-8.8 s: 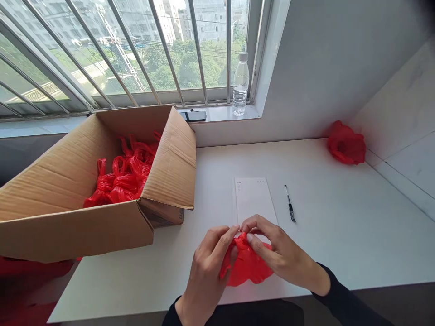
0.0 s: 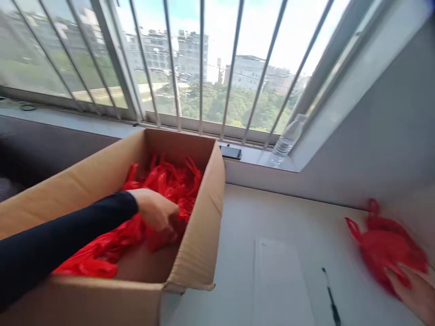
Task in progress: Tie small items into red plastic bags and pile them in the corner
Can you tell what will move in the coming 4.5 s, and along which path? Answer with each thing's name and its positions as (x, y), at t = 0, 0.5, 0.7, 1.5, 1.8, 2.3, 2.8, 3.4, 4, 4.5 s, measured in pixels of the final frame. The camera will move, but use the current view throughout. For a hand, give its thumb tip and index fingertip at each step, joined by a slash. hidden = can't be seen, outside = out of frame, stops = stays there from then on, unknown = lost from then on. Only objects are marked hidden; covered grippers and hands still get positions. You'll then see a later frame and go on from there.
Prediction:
red plastic bag: hidden (409, 298) outside outside outside outside outside outside outside outside

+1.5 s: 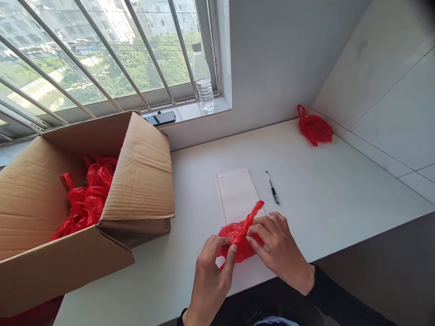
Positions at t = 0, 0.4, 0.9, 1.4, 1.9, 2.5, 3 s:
red plastic bag: (239, 238) (238, 240) (237, 238) (238, 238) (240, 239) (235, 261) (234, 251)
left hand: (234, 246)/(234, 249) (234, 249)/(236, 255) (228, 251)/(229, 234) (223, 247)/(221, 238) (200, 257)/(208, 250) (208, 266)/(207, 261) (218, 254)/(221, 256)
right hand: (253, 234)/(250, 233) (254, 235)/(252, 235) (253, 238)/(250, 227) (262, 235)/(262, 221) (278, 236)/(274, 226) unknown

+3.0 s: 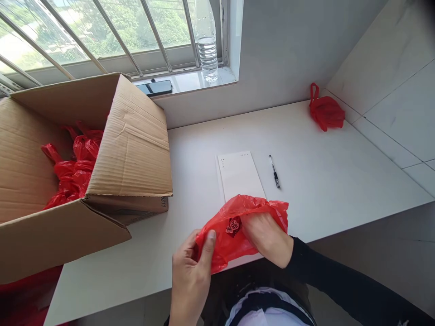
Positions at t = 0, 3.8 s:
left hand: (217, 234)/(219, 236) (217, 220)/(218, 240)

